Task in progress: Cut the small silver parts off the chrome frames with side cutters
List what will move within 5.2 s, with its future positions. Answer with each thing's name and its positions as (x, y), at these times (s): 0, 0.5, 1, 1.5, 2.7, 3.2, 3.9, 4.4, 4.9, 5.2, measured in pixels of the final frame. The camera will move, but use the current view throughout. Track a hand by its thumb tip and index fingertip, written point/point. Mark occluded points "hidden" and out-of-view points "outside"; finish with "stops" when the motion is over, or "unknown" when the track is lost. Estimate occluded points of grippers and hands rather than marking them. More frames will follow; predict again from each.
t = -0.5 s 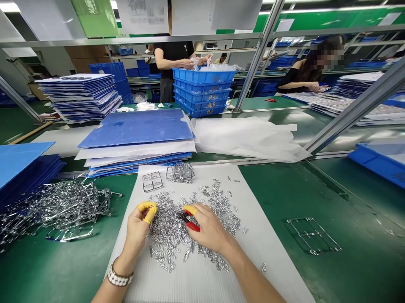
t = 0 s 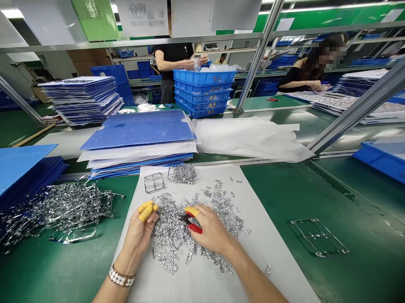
red-handled side cutters: (189, 221) (190, 221) (193, 217) (195, 217) (196, 214) (195, 215) (177, 241) (209, 206) (209, 204) (201, 210)
chrome frame with small parts: hidden hidden hidden hidden hidden hidden hidden hidden (186, 170) (162, 189)
left hand: (152, 205)/(152, 203) (150, 204)/(151, 203) (163, 215)/(164, 208) (179, 228)/(182, 223) (157, 207)/(156, 205) (156, 205)/(157, 207) (167, 207)/(166, 213) (177, 193)/(178, 175) (184, 175)/(185, 156) (149, 173)/(166, 168)
right hand: (194, 226)/(184, 213) (194, 226)/(184, 214) (195, 221)/(188, 208) (196, 221)/(190, 207) (198, 218)/(192, 204) (198, 219)/(191, 205) (180, 246)/(169, 226) (205, 209)/(201, 194) (208, 206)/(206, 192) (202, 213)/(198, 204)

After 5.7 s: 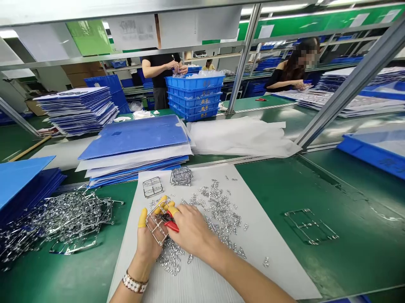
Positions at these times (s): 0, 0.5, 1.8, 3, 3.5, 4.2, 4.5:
red-handled side cutters: (169, 221) (166, 221) (166, 221) (171, 213) (180, 220) (174, 220) (173, 228)
left hand: (149, 206)/(165, 199) (148, 206)/(163, 200) (148, 206)/(161, 197) (147, 206)/(163, 200) (141, 204)/(162, 199) stops
right hand: (170, 224)/(170, 217) (169, 225)/(171, 220) (169, 225)/(171, 220) (174, 217)/(177, 210) (181, 222)/(183, 215) (177, 224)/(179, 217) (173, 230)/(177, 221)

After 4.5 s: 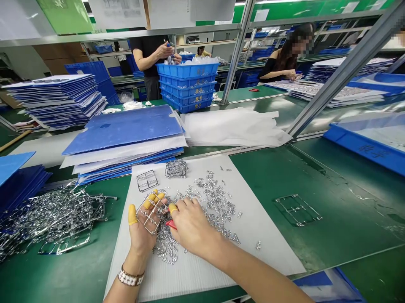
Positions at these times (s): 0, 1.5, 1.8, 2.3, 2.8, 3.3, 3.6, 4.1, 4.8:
red-handled side cutters: (170, 221) (173, 204) (174, 194) (148, 249) (160, 215) (160, 214) (159, 214) (166, 207) (166, 207)
right hand: (170, 223)/(174, 213) (166, 211)/(170, 207) (169, 202)/(168, 197) (152, 241)/(148, 234) (159, 218)/(164, 211) (159, 217)/(165, 211) (158, 218)/(164, 211) (167, 208)/(171, 202) (167, 209)/(172, 204)

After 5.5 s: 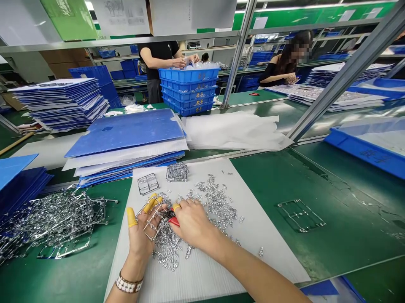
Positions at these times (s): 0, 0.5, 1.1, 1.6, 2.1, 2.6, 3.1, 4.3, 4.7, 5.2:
red-handled side cutters: (172, 216) (170, 217) (165, 228) (162, 227) (179, 211) (204, 197) (203, 200) (169, 219) (173, 206) (163, 219)
chrome frame with small parts: (148, 183) (148, 183) (148, 183) (148, 183) (148, 183) (148, 183) (148, 183) (153, 217) (157, 223) (153, 219)
left hand: (130, 205)/(156, 197) (129, 207)/(155, 196) (125, 207)/(151, 196) (126, 209)/(151, 197) (142, 211)/(160, 201) (85, 200)/(66, 188) (152, 192)/(150, 173) (147, 202)/(161, 192) (143, 201)/(161, 194) (130, 207)/(155, 195)
right hand: (171, 220)/(177, 213) (170, 220)/(175, 213) (165, 230)/(170, 221) (162, 231)/(167, 222) (180, 214)/(180, 207) (203, 199)/(202, 190) (202, 201)/(201, 191) (166, 220)/(167, 207) (173, 211)/(171, 205) (163, 222)/(166, 218)

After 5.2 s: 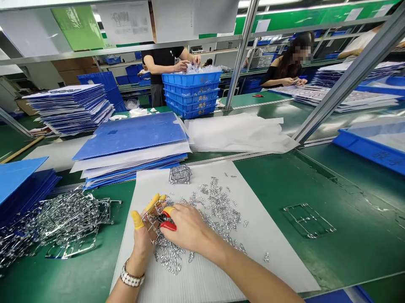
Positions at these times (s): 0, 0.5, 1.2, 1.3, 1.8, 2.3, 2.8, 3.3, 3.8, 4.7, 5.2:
red-handled side cutters: (166, 221) (164, 221) (171, 215) (172, 211) (170, 212) (169, 212) (173, 220) (173, 220) (164, 228) (176, 199) (155, 247)
left hand: (133, 209)/(158, 197) (135, 211)/(157, 198) (133, 209)/(158, 197) (133, 208)/(159, 197) (135, 209)/(160, 198) (134, 208)/(159, 198) (131, 207)/(157, 197) (128, 207)/(154, 196) (128, 208)/(151, 195) (180, 235)/(168, 202) (135, 203)/(153, 193)
right hand: (166, 224)/(169, 220) (164, 225)/(168, 221) (171, 217)/(173, 212) (173, 214)/(177, 210) (172, 215)/(175, 212) (171, 214)/(174, 209) (174, 223)/(178, 218) (172, 224)/(177, 217) (164, 231)/(168, 224) (165, 205)/(168, 200) (162, 232)/(155, 234)

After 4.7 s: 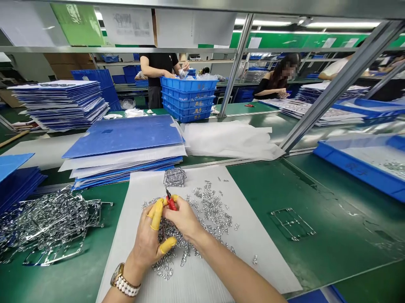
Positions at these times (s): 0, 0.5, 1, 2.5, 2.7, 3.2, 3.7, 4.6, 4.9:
red-handled side cutters: (170, 201) (147, 250) (157, 222) (156, 223) (156, 223) (163, 213) (162, 213) (165, 219) (163, 219)
left hand: (174, 237)/(163, 204) (129, 204)/(147, 195) (129, 206)/(152, 199) (128, 206)/(150, 200) (128, 207)/(150, 200) (126, 206)/(150, 201) (127, 207)/(149, 202) (124, 206)/(149, 200) (122, 207)/(149, 200)
right hand: (159, 207)/(162, 202) (155, 235)/(148, 237) (155, 225)/(159, 217) (155, 226)/(160, 219) (156, 226)/(160, 220) (163, 216)/(168, 213) (162, 216)/(167, 212) (165, 222)/(170, 217) (163, 222)/(169, 216)

